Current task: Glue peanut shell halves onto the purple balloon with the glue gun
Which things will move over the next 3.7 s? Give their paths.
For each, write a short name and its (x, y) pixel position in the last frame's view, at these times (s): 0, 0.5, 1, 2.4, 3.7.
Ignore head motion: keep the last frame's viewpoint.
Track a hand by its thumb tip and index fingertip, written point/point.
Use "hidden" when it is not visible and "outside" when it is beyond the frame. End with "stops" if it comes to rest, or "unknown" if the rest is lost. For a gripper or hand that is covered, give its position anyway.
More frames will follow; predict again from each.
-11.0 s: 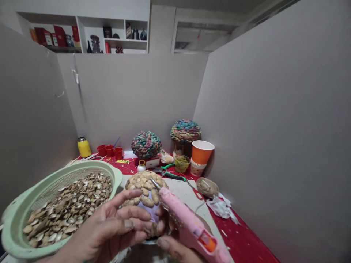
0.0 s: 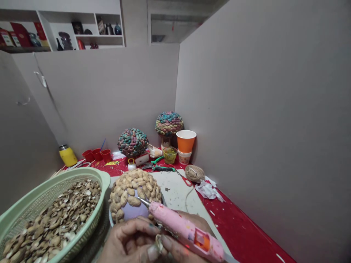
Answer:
pink hot glue gun: (184, 229) (187, 208) (188, 203) stops
peanut shell half: (132, 204) (133, 194) (140, 198) (135, 192) (137, 192)
right hand: (157, 238)/(151, 230) (167, 213)/(165, 219) (167, 205)/(158, 192) (168, 203)/(166, 212) (165, 202)/(160, 186)

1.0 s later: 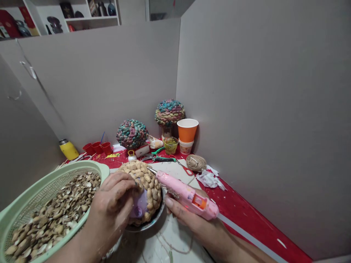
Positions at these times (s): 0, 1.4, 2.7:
peanut shell half: (135, 190) (131, 184) (133, 184)
left hand: (131, 192)/(140, 188) (128, 190)/(133, 180) (129, 189)/(134, 184)
right hand: (163, 197)/(155, 183) (164, 194)/(163, 203) (162, 193)/(157, 177)

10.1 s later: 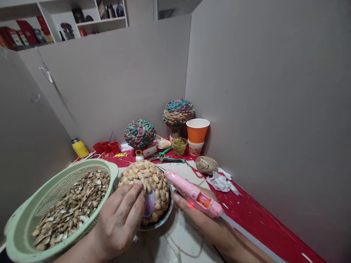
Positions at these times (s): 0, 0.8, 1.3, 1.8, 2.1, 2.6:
left hand: (138, 204)/(144, 201) (141, 191)/(143, 181) (140, 191)/(142, 180) (145, 195)/(149, 190) (146, 198)/(153, 195) (148, 214)/(157, 207)

